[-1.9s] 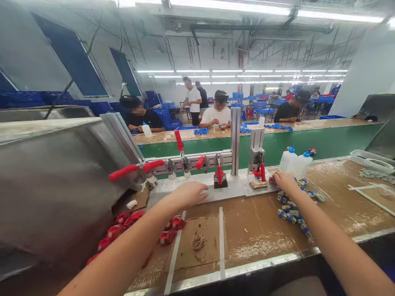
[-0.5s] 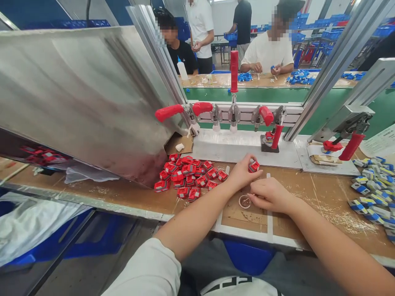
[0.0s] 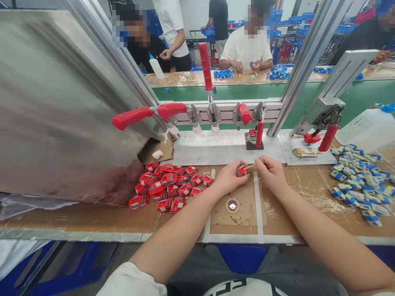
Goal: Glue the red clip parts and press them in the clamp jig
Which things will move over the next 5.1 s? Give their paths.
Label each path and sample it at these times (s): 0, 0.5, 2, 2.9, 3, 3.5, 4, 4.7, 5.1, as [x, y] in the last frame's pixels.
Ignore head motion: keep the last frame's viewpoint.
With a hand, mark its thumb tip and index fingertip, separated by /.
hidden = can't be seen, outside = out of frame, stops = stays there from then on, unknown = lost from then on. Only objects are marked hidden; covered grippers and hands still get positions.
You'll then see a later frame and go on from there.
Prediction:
thin wooden glue stick: [250, 166] [250, 165] [249, 171] [252, 170] [252, 170] [236, 203] stops
blue and yellow clip insert: hidden hidden hidden hidden hidden hidden hidden [297, 177] [275, 166]
right hand: [255, 160]/[262, 172] [254, 159]/[261, 171] [254, 163]/[262, 174] [256, 164]/[264, 173] [256, 164]/[263, 173] [237, 202]/[250, 205] [335, 174]/[337, 179] [299, 180]/[297, 176] [276, 169]/[273, 164]

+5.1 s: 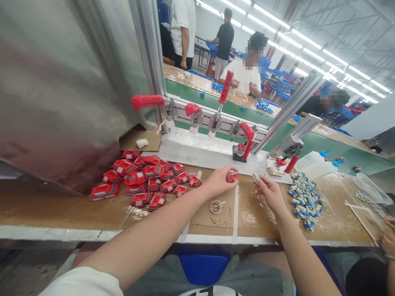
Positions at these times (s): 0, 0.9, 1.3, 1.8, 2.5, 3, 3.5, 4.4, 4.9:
red plastic clip body: [231, 176] [229, 172] [230, 173] [244, 165] [241, 153] [239, 148] stops
blue and yellow clip insert: [256, 178] [234, 173] [234, 171] [243, 164] hidden hidden hidden hidden hidden
small red-handled toggle clamp: [248, 150] [248, 150] [248, 150] [248, 150] [262, 148] [266, 145] [261, 147] [255, 149] [248, 150]
left hand: [237, 183]/[238, 174] [227, 178]/[229, 168] [228, 175]/[229, 165] [244, 170]/[240, 164] [248, 155]/[241, 153] [241, 152]/[240, 146] [243, 151]/[243, 146] [242, 151]/[241, 144] [242, 155]/[240, 142]
right hand: [257, 180]/[253, 176] [234, 174]/[232, 175] [234, 172]/[232, 170] [240, 172]/[235, 176] [265, 173]/[268, 161] [275, 169]/[268, 151] [259, 145]/[257, 141] [253, 153]/[245, 154] [263, 159]/[263, 154]

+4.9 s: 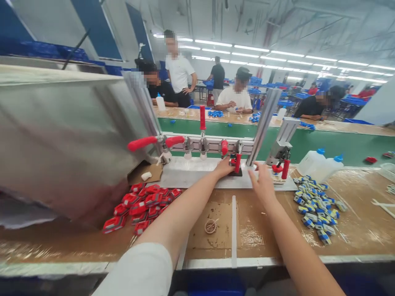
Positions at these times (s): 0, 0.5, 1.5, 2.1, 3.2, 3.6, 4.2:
thin wooden glue stick: [214, 223] [214, 223] [214, 223] [212, 224] [230, 189] [231, 194] [215, 223]
large red-handled toggle clamp: [285, 169] [306, 158] [296, 128] stops
left hand: [237, 168]/[234, 157] [192, 197]/[193, 192] [227, 196]/[226, 189] [228, 199]/[228, 188] [230, 202]/[228, 193] [227, 201]/[228, 194] [226, 202]/[228, 195]
right hand: [251, 169]/[252, 164] [310, 160]/[315, 154] [285, 162]/[290, 159] [212, 224]/[224, 226] [232, 186]/[240, 195] [232, 192]/[241, 200] [217, 216]/[231, 220]

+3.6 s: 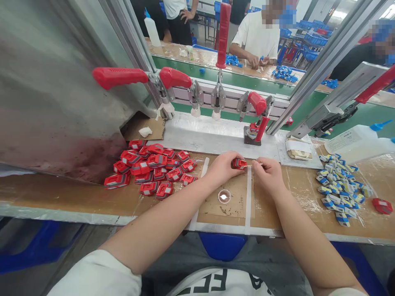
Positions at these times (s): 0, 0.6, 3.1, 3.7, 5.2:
thin wooden glue stick: [251, 165] [230, 194] stops
red plastic clip body: [239, 164] [240, 165] [240, 161] [240, 155] [295, 145]
blue and yellow clip insert: hidden hidden [313, 177] [259, 149] [306, 146]
left hand: [242, 171]/[243, 163] [241, 172]/[244, 165] [251, 168]/[244, 157] [248, 162]/[242, 145] [304, 156]/[304, 148]
right hand: [252, 163]/[262, 174] [234, 188]/[249, 194] [310, 186]/[301, 182] [265, 149]/[257, 139] [313, 148]/[301, 140]

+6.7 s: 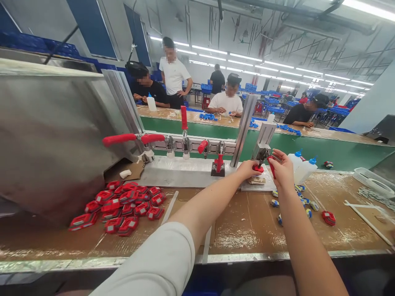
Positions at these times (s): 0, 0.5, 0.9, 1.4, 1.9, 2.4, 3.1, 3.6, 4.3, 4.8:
thin wooden glue stick: [188, 224] [188, 224] [188, 224] [189, 223] [187, 224] [199, 205] [202, 190] [194, 209] [204, 192] [202, 195]
red plastic clip body: hidden hidden hidden [163, 211] [197, 187] [197, 195] stops
large red-handled toggle clamp: [273, 169] [268, 167] [265, 168] [262, 170] stops
left hand: [261, 175]/[259, 169] [260, 176]/[259, 170] [196, 184]/[196, 183] [164, 217]/[167, 211] [203, 189]/[204, 187] [202, 200]/[203, 195] [202, 202]/[203, 198] [204, 201]/[207, 194] stops
right hand: [268, 158]/[273, 151] [262, 162]/[270, 155] [251, 165]/[256, 158] [189, 224]/[203, 226] [186, 222]/[196, 226] [202, 197]/[212, 205] [207, 186]/[214, 196] [197, 203]/[208, 209] [208, 187]/[215, 198] [204, 189]/[212, 199]

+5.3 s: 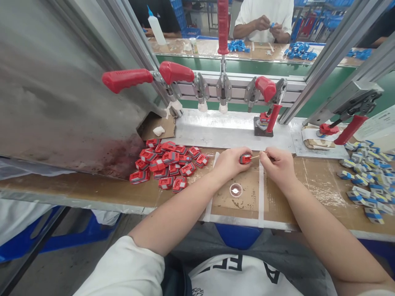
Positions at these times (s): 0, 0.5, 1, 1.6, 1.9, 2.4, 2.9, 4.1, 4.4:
thin wooden glue stick: [254, 157] [238, 186] stops
red plastic clip body: [245, 159] [242, 152] [246, 153] [243, 153] [246, 154] [247, 155] [251, 158] [258, 131] [267, 123]
blue and yellow clip insert: hidden hidden [342, 173] [262, 142] [263, 147] [258, 155] [259, 156] hidden hidden
small red-handled toggle clamp: [273, 118] [273, 118] [273, 118] [273, 118] [273, 118] [273, 118] [273, 118] [280, 118] [293, 105]
left hand: [250, 164]/[252, 158] [251, 160]/[249, 151] [254, 159]/[250, 150] [255, 161]/[250, 152] [260, 166]/[251, 155] [255, 160]/[257, 148] [245, 157]/[255, 150] [268, 139]/[262, 130] [275, 130]/[271, 120]
right hand: [262, 153]/[273, 165] [233, 192]/[249, 191] [349, 177]/[338, 170] [264, 147]/[258, 138] [264, 154]/[259, 144] [262, 153]/[253, 151] [264, 151]/[251, 157] [304, 104]/[288, 122] [313, 107]/[299, 106]

